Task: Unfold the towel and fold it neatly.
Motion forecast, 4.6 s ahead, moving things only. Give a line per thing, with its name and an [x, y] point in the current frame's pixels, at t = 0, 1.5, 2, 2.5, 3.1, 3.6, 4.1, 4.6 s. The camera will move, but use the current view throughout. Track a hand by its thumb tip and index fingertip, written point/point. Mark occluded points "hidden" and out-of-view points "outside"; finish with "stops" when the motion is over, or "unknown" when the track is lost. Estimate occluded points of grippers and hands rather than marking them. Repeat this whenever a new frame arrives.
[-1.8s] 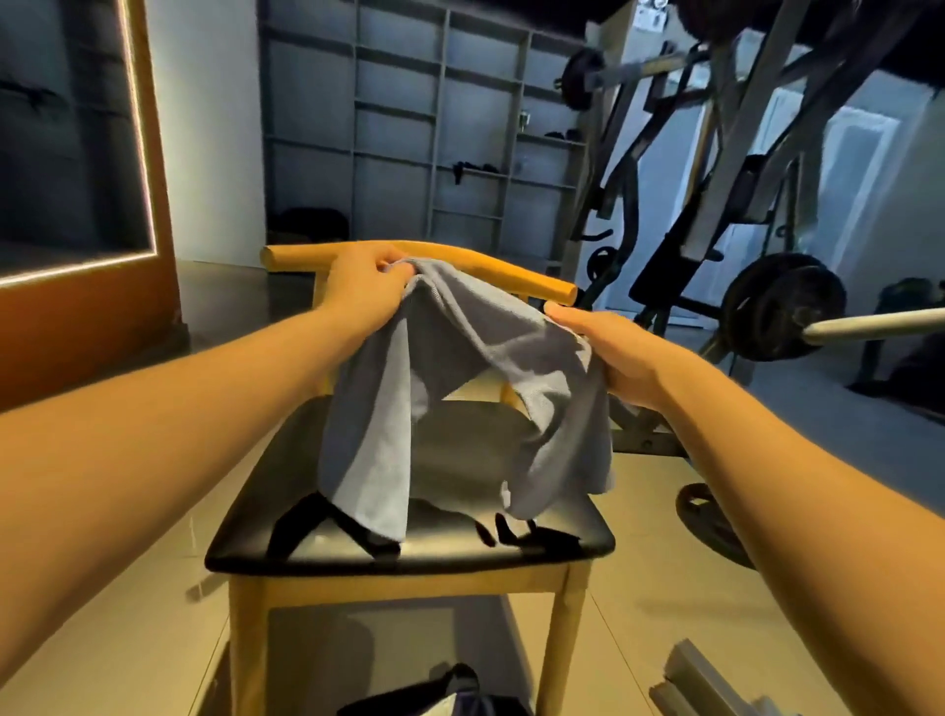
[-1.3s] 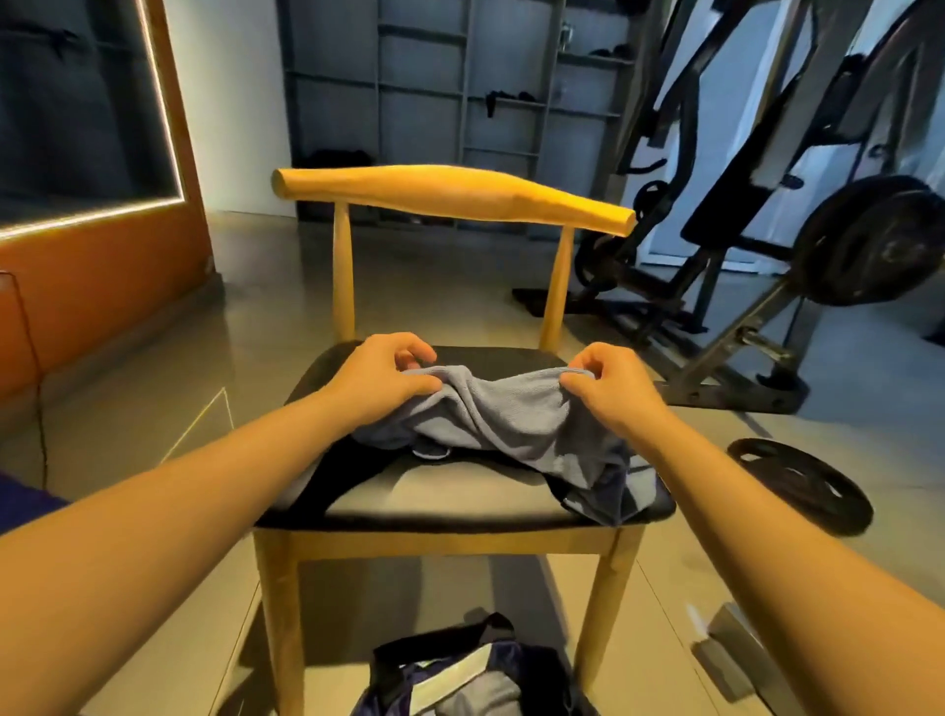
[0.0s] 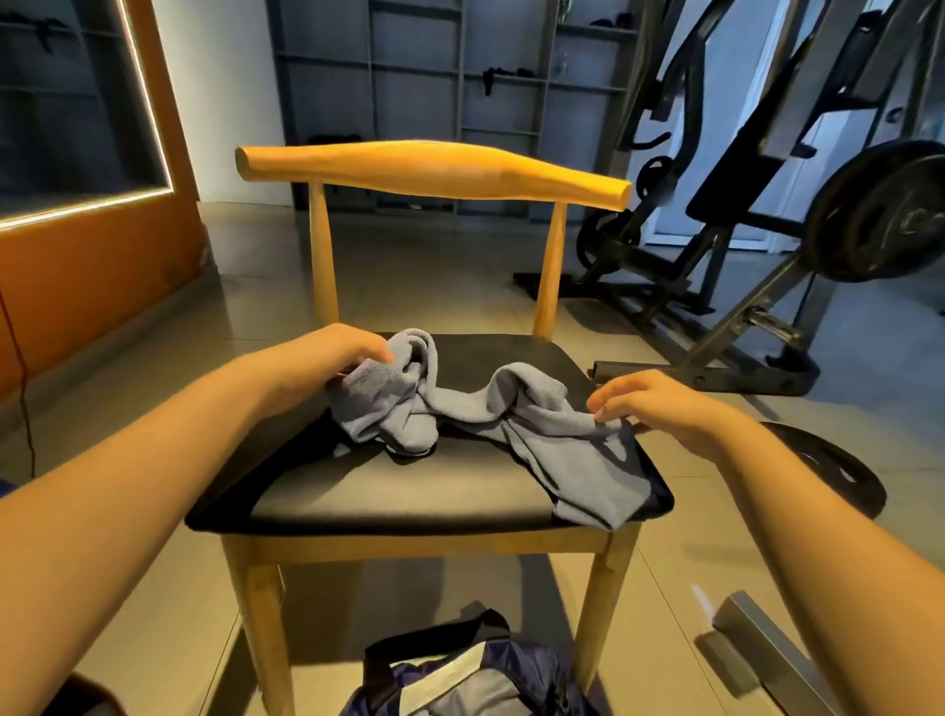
blue-gray towel: [487, 410] [452, 421] [445, 412] [426, 452] [433, 456] [425, 453] [438, 442] [446, 440]
left hand: [398, 361]/[399, 381] [366, 444]/[360, 441] [369, 323]/[347, 346] [382, 436]/[389, 430] [415, 505]/[384, 499] [433, 391]/[439, 371] [442, 358]/[431, 368] [449, 358]/[467, 362]
right hand: [596, 420]/[585, 413] [507, 435]/[522, 439] [510, 345]/[500, 336] [467, 408]/[461, 413] [463, 456]/[459, 467] [437, 406]/[431, 411] [458, 369]/[454, 375] [467, 350]/[463, 354]

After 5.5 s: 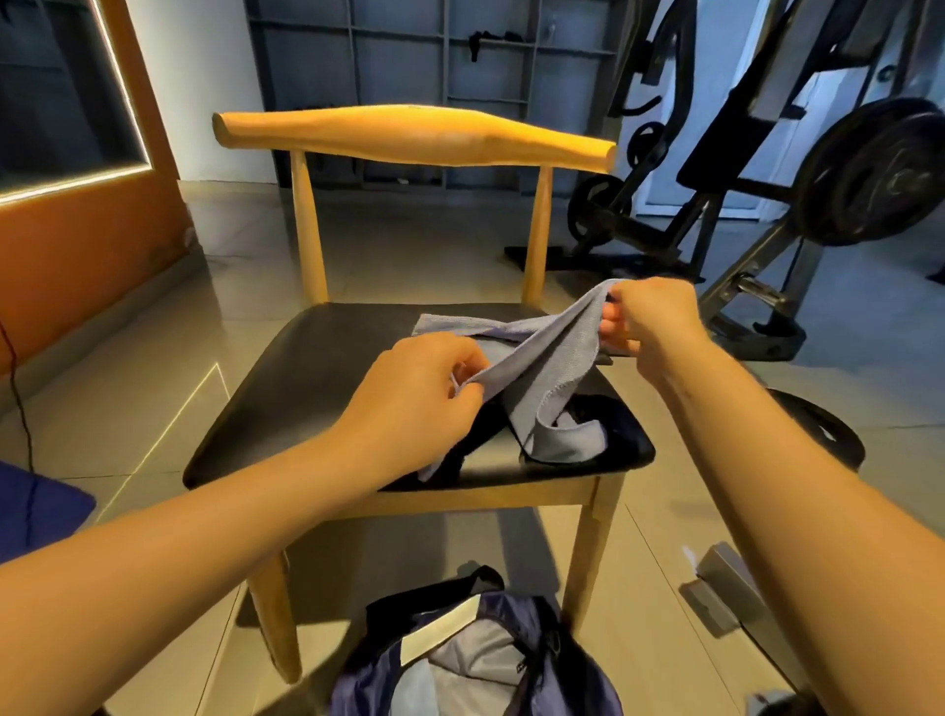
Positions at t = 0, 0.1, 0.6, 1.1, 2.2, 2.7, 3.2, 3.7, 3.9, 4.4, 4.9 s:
blue-gray towel: [524, 366] [529, 368] [530, 359] [546, 364] [529, 384] [523, 388] [522, 369] [501, 326] [492, 306] [461, 237] [419, 172]
left hand: [474, 380]/[486, 379] [484, 395]/[500, 380] [607, 382]/[541, 426] [549, 395]/[524, 403] [517, 422]/[469, 426] [505, 450]/[489, 459] [435, 368]/[434, 374] [368, 277]/[375, 284] [342, 245]/[347, 257] [209, 17]/[216, 5] outside
right hand: [613, 304]/[594, 305] [628, 316]/[608, 320] [648, 316]/[629, 319] [655, 292]/[636, 295] [648, 298]/[645, 291] [651, 302]/[648, 295] [660, 307]/[657, 303] [653, 267]/[647, 263] [658, 239]/[649, 237] outside outside

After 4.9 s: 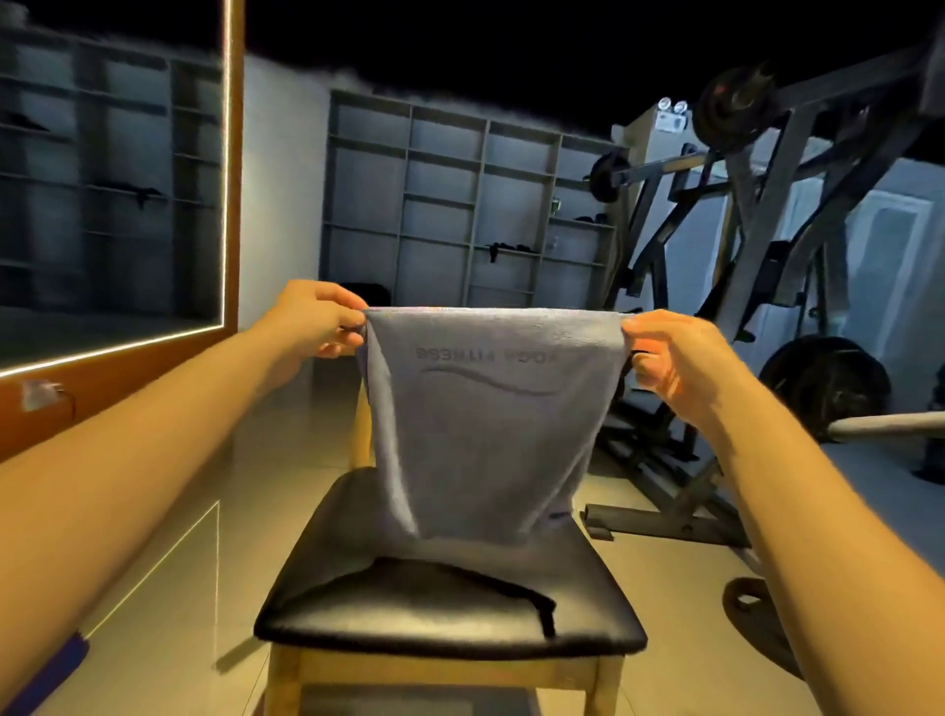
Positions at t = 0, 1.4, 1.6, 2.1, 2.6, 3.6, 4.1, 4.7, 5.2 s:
blue-gray towel: [484, 421] [456, 556] [454, 578] [449, 615] [464, 608] [455, 604] [451, 599] [443, 608] [452, 603]
left hand: [357, 320]/[366, 316] [340, 602]/[342, 613] [346, 640]/[344, 649] [326, 712]/[320, 715] [498, 528]/[491, 529] [488, 506]/[487, 505] [451, 509]/[457, 500] [398, 509]/[392, 516] [386, 492]/[385, 499]
right hand: [620, 329]/[618, 329] [575, 614]/[578, 624] [569, 629]/[575, 642] [574, 707]/[579, 715] [560, 557]/[549, 555] [496, 507]/[488, 503] [527, 497]/[524, 500] [537, 520]/[548, 524] [541, 505]/[543, 506]

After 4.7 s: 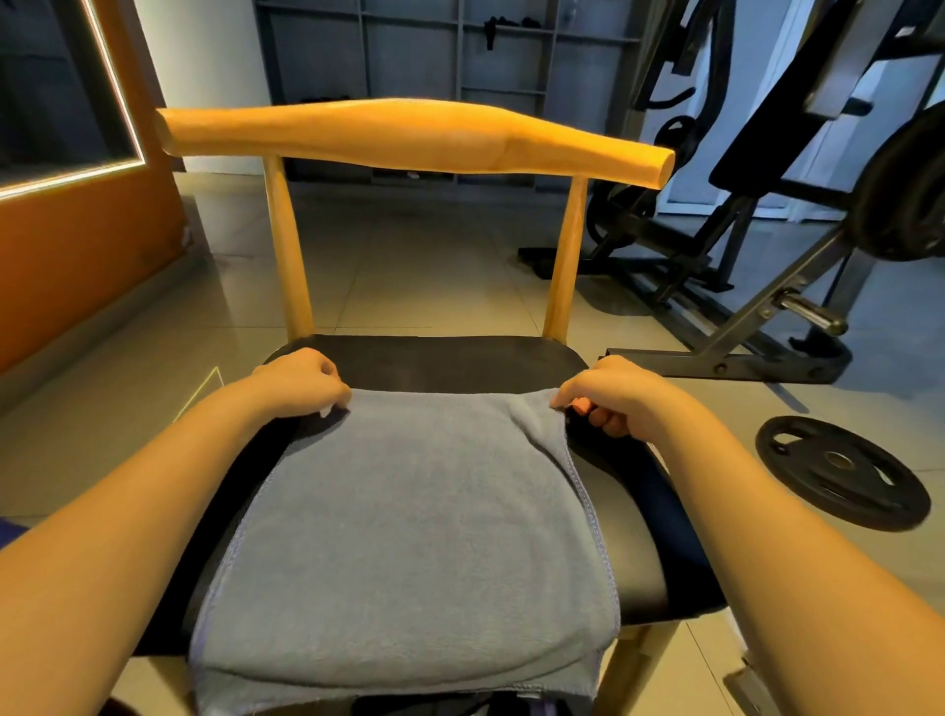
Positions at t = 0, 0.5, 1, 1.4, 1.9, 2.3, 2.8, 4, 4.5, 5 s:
blue-gray towel: [421, 531] [434, 520] [441, 468] [443, 450] [445, 478] [440, 492] [443, 505] [440, 495] stops
left hand: [346, 400]/[339, 410] [325, 377]/[324, 387] [313, 341]/[313, 340] [304, 322]/[307, 319] [274, 409]/[278, 411] [262, 516]/[268, 509] [260, 540]/[256, 547] [324, 435]/[320, 446] [322, 437]/[314, 445] [322, 434]/[305, 444]
right hand: [555, 403]/[571, 407] [560, 379]/[562, 379] [543, 343]/[543, 339] [555, 330]/[557, 327] [602, 388]/[594, 392] [625, 452]/[603, 463] [618, 485]/[620, 484] [551, 399]/[566, 401] [573, 399]/[586, 399] [542, 414]/[558, 419]

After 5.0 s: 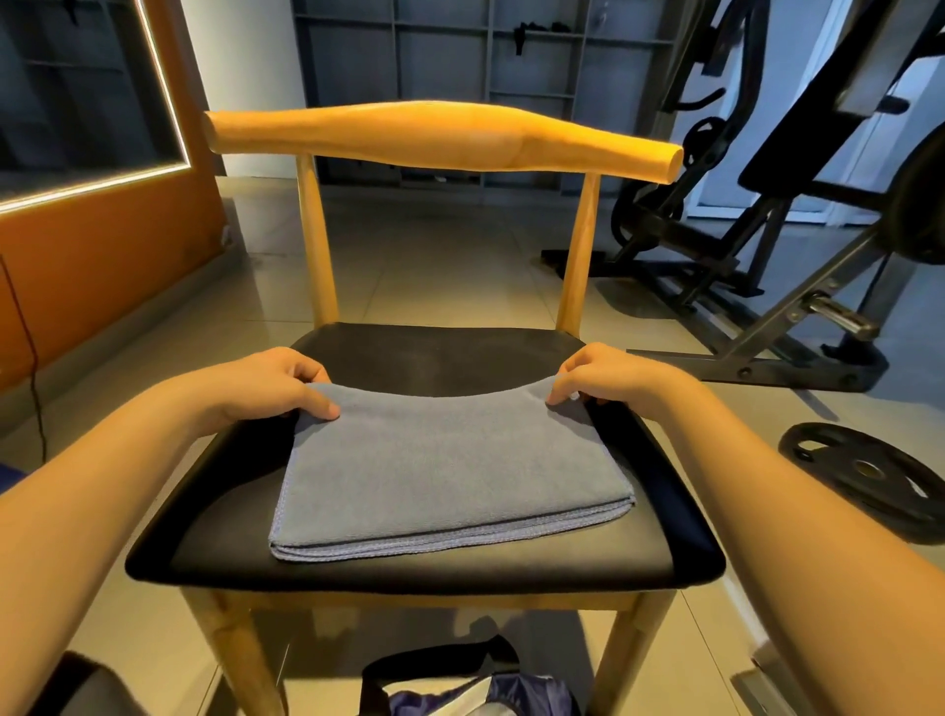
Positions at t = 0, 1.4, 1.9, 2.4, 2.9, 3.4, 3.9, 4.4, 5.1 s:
blue-gray towel: [449, 465] [448, 426] [458, 395] [461, 400] [487, 425] [463, 440] stops
left hand: [341, 407]/[326, 415] [336, 394]/[328, 394] [382, 298]/[389, 273] [558, 540]/[510, 484] [474, 517]/[471, 513] [435, 505]/[431, 514] [423, 486]/[384, 520] [414, 493]/[427, 497] [418, 463]/[417, 472]
right hand: [547, 397]/[562, 403] [570, 402]/[565, 399] [535, 453]/[530, 449] [587, 442]/[582, 451] [604, 473]/[610, 482] [526, 508]/[529, 497] [536, 481]/[558, 515] [531, 492]/[545, 490] [543, 479]/[564, 501]

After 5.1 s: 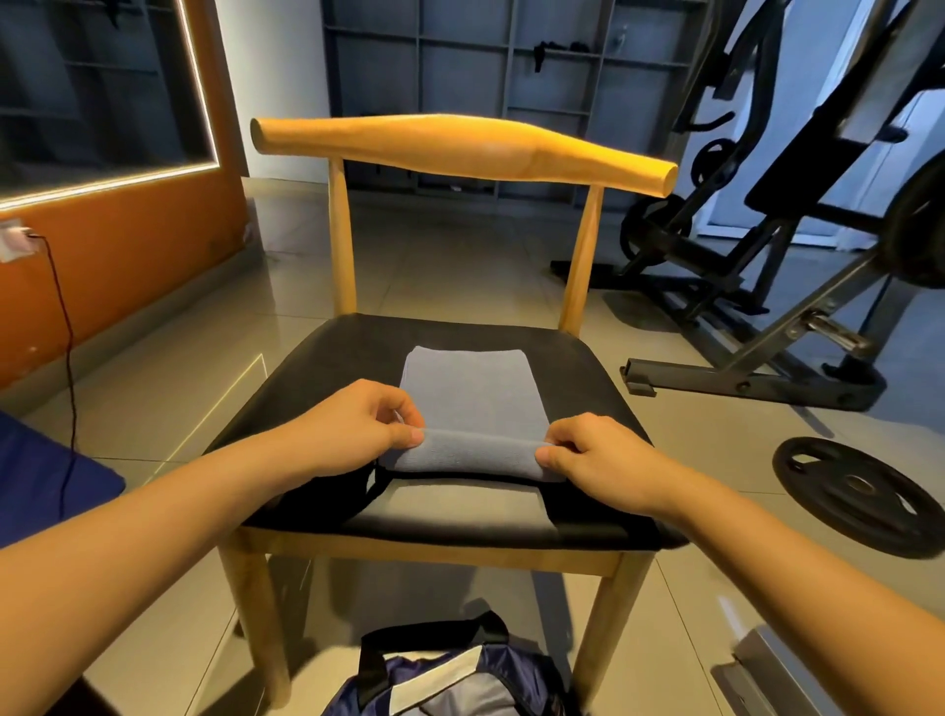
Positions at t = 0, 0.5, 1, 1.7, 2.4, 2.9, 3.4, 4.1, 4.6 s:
blue-gray towel: [470, 416] [470, 412] [464, 422] [461, 434] [458, 437] [453, 429] [444, 418] [452, 424] [480, 400]
left hand: [426, 430]/[424, 438] [442, 462]/[436, 435] [426, 421]/[387, 439] [420, 435]/[387, 453] [427, 440]/[370, 446] [413, 404]/[426, 408] [457, 389]/[430, 400] [472, 417]/[416, 416] [481, 410]/[460, 407]
right hand: [535, 450]/[553, 472] [530, 463]/[531, 443] [526, 420]/[536, 425] [523, 427]/[535, 454] [507, 424]/[511, 443] [477, 430]/[486, 414] [489, 383]/[494, 411] [487, 365]/[499, 376] [511, 351]/[497, 350]

